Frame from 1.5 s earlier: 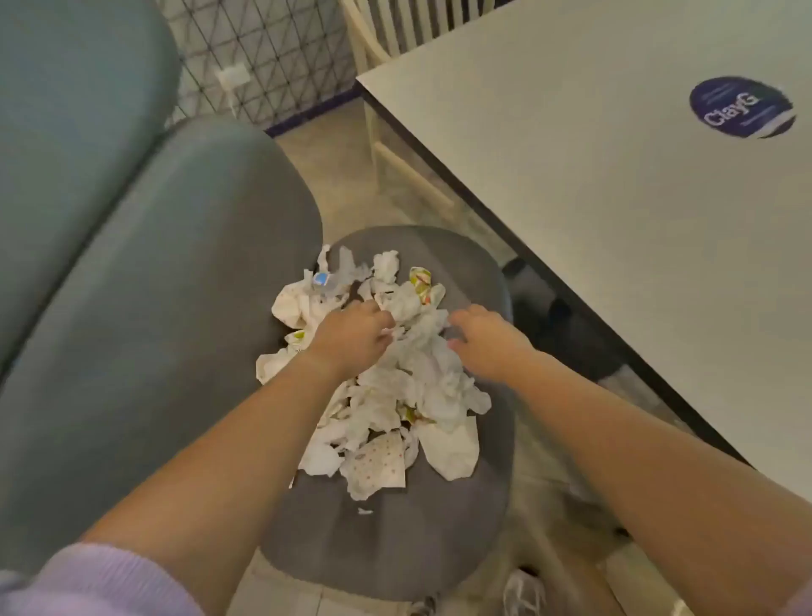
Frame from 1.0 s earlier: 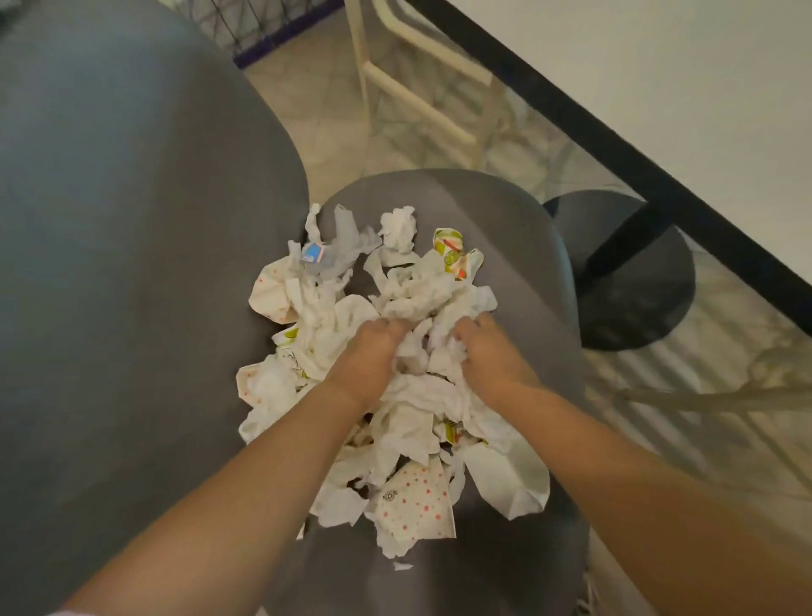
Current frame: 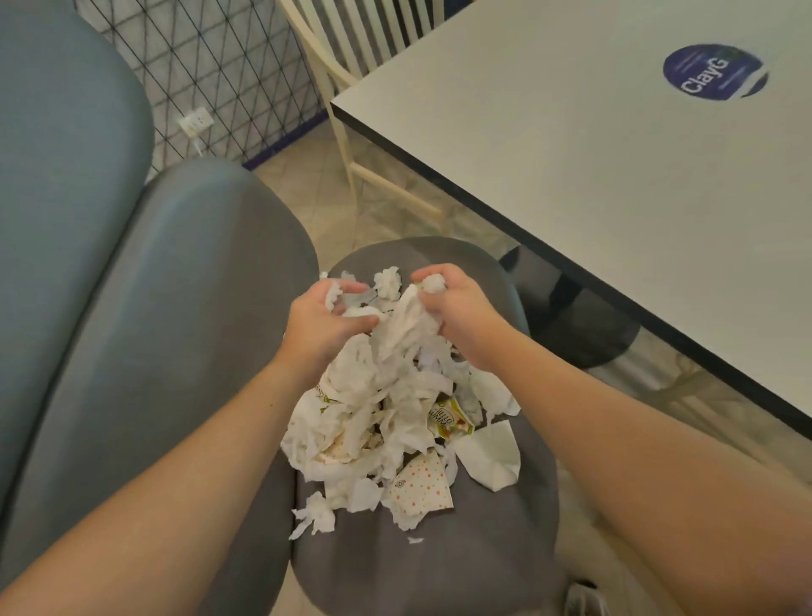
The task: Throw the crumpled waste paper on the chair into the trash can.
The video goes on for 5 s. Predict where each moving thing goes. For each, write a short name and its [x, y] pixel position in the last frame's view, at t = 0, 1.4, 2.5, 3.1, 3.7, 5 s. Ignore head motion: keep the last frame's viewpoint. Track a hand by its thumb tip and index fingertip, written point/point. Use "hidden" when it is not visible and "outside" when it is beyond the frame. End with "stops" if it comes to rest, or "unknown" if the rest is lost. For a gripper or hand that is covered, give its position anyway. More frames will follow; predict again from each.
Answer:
bunch of crumpled white tissues: [400, 324] [463, 318] outside outside stops
flattened white paper cup: [490, 456] [490, 456] [490, 456] [490, 456] [487, 452] [602, 505]
crumpled white tissue: [495, 394] [495, 394] [495, 394] [495, 394] [491, 387] [604, 440]
left hand: [379, 316]/[369, 290] [468, 307]/[486, 307] outside [781, 556]/[792, 551] [467, 419]/[478, 395] [614, 463]/[600, 450]
right hand: [418, 296]/[408, 279] [503, 326]/[499, 293] outside outside [505, 446]/[514, 428] [651, 502]/[636, 491]

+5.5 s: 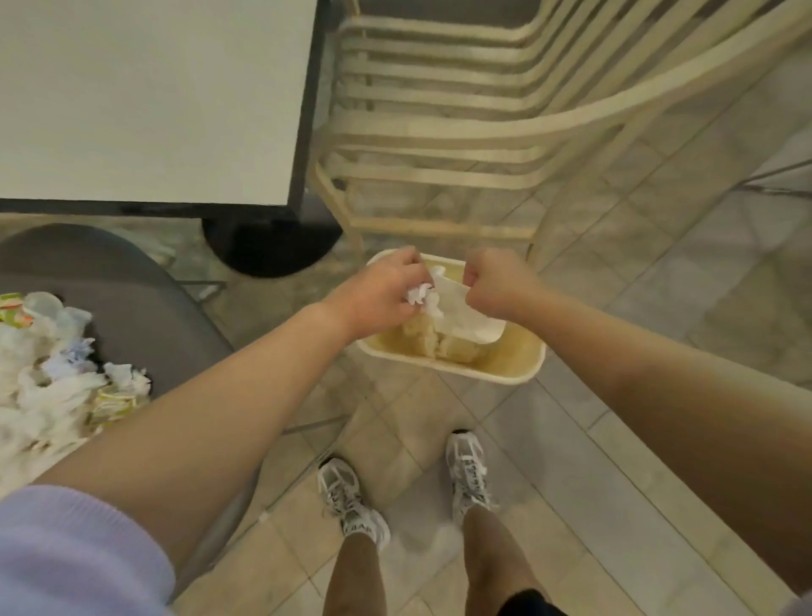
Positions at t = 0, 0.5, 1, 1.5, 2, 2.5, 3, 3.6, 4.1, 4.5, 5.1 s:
crushed green and yellow printed cup: [114, 404] [114, 404] [114, 404] [114, 404] [110, 409] [109, 420] [73, 420] [116, 379] [392, 317] hidden hidden
folded white paper piece: hidden hidden hidden hidden [80, 439] [87, 423] outside outside [335, 304] [444, 288] hidden
left hand: [425, 300]/[434, 287] [407, 308]/[416, 283] [196, 385]/[208, 371] [99, 452]/[85, 416] [67, 453]/[67, 418] [87, 447]/[88, 415] outside outside [319, 313]/[324, 293] [436, 309]/[446, 278] [338, 343]/[344, 315]
right hand: [477, 287]/[466, 286] [462, 301]/[454, 294] [223, 352]/[224, 335] [117, 400]/[122, 382] [113, 411]/[111, 379] [115, 415]/[107, 398] [87, 406]/[78, 387] [136, 361]/[121, 337] [404, 304]/[395, 281] [498, 315]/[494, 319] [409, 300]/[405, 301]

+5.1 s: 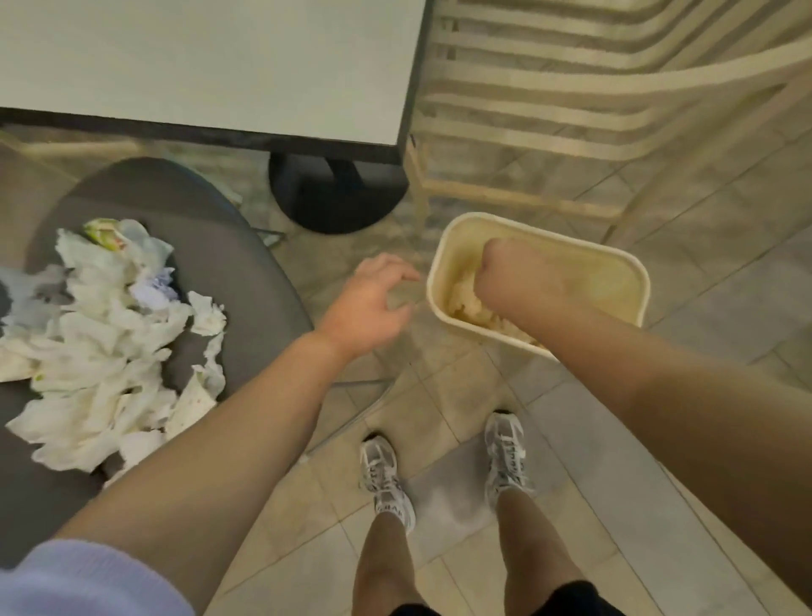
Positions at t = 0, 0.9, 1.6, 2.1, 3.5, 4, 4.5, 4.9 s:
flattened polka-dot paper cup: [190, 406] [185, 410] [191, 407] [186, 396] [162, 377] [158, 346] [359, 259] hidden
large crumpled white tissue: hidden [109, 401] [118, 395] [45, 371] [88, 388] [154, 394] [338, 313] [535, 282]
left hand: [412, 304]/[420, 276] [153, 420]/[150, 389] [150, 404]/[160, 387] [34, 379]/[30, 358] [19, 348]/[25, 353] [133, 369]/[158, 350] [343, 281]/[341, 256] [536, 295]/[544, 264]
right hand: [493, 267]/[486, 268] [164, 407]/[208, 359] [194, 408]/[197, 398] [192, 395]/[187, 380] [149, 400]/[140, 370] [162, 372]/[147, 342] [363, 300]/[359, 250] [564, 308]/[554, 278]

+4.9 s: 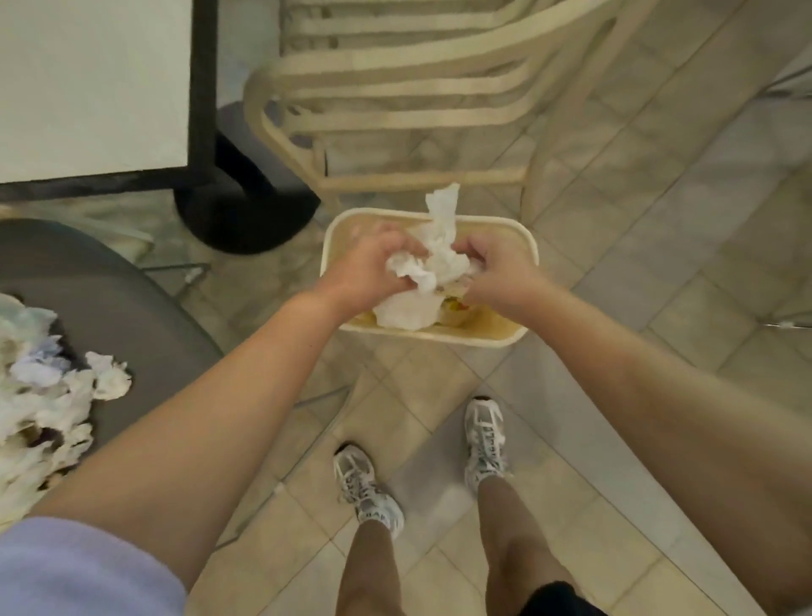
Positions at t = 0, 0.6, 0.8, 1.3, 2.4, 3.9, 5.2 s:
twisted white tissue: hidden hidden [10, 526] [10, 526] outside outside hidden
small crumpled white tissue: [70, 528] [70, 528] [70, 528] [70, 528] [97, 480] [88, 431] hidden
left hand: [426, 282]/[429, 249] [329, 288]/[346, 276] [242, 342]/[259, 328] [56, 530]/[57, 500] outside outside [430, 293]/[428, 261]
right hand: [454, 290]/[437, 262] [390, 285]/[368, 279] [281, 328]/[262, 322] [96, 489]/[73, 475] [116, 469]/[105, 472] [94, 426]/[72, 366] [461, 292]/[461, 284]

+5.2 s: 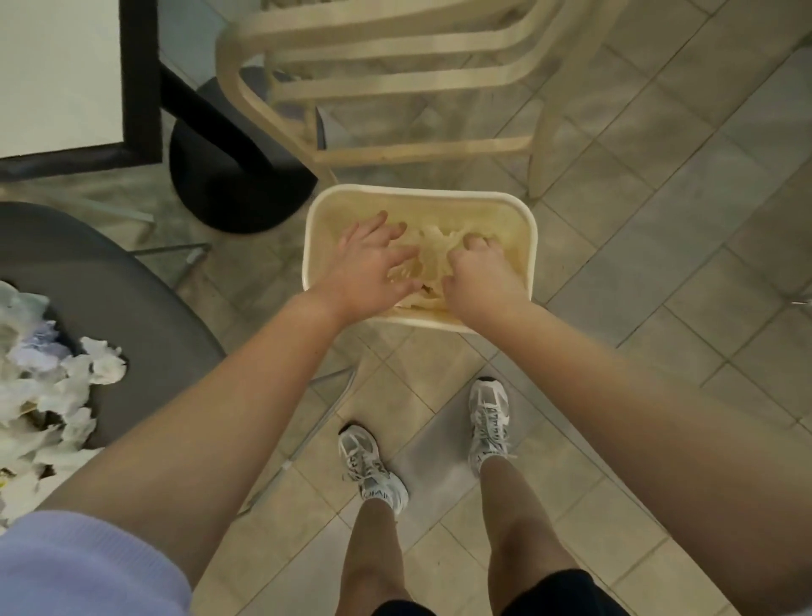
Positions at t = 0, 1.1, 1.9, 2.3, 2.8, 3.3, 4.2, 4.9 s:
flattened polka-dot paper cup: hidden [58, 498] [47, 489] [35, 484] [161, 354] [402, 270] hidden hidden
small crumpled white tissue: [51, 471] [51, 471] [71, 476] [87, 469] [236, 350] [454, 256] hidden hidden
left hand: [422, 276]/[420, 242] [99, 523]/[64, 497] [31, 531]/[36, 506] [31, 526]/[22, 495] [159, 388]/[164, 359] [398, 268]/[400, 252] [239, 363]/[249, 340] [59, 536]/[61, 511]
right hand: [455, 275]/[456, 265] [75, 493]/[68, 479] [94, 467]/[67, 449] [119, 450]/[102, 446] [256, 336]/[242, 322] [488, 250]/[473, 232] [298, 337]/[286, 310] [50, 499]/[39, 468]

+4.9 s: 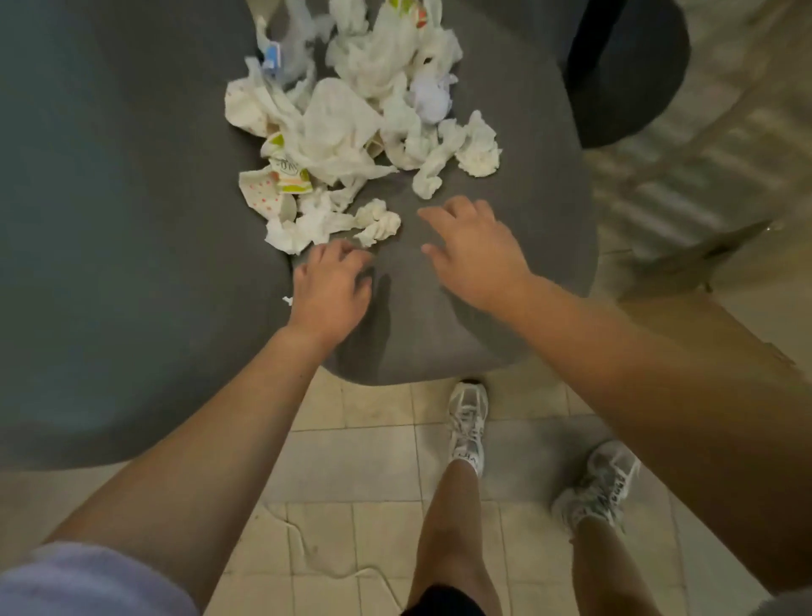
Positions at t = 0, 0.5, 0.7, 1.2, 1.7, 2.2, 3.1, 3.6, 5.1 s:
small white tissue scrap: hidden hidden hidden [385, 251] [636, 226] outside hidden hidden hidden
small white tissue wad: [377, 222] [366, 223] [379, 238] [433, 241] [687, 241] outside hidden hidden hidden
round white tissue wad: [478, 147] [478, 147] [478, 147] [478, 147] [478, 147] [478, 147] [478, 147] [478, 147] [476, 171]
left hand: [366, 277]/[371, 256] [336, 289]/[319, 267] [333, 294]/[328, 277] [383, 256]/[391, 242] [624, 244]/[645, 219] outside [691, 211]/[701, 192] [449, 182]/[460, 149] unknown
right hand: [426, 241]/[424, 204] [367, 252]/[362, 224] [393, 253]/[389, 250] [444, 247]/[430, 223] [710, 254]/[702, 227] outside [810, 211]/[788, 184] [526, 135]/[518, 111] [507, 178]/[491, 162]

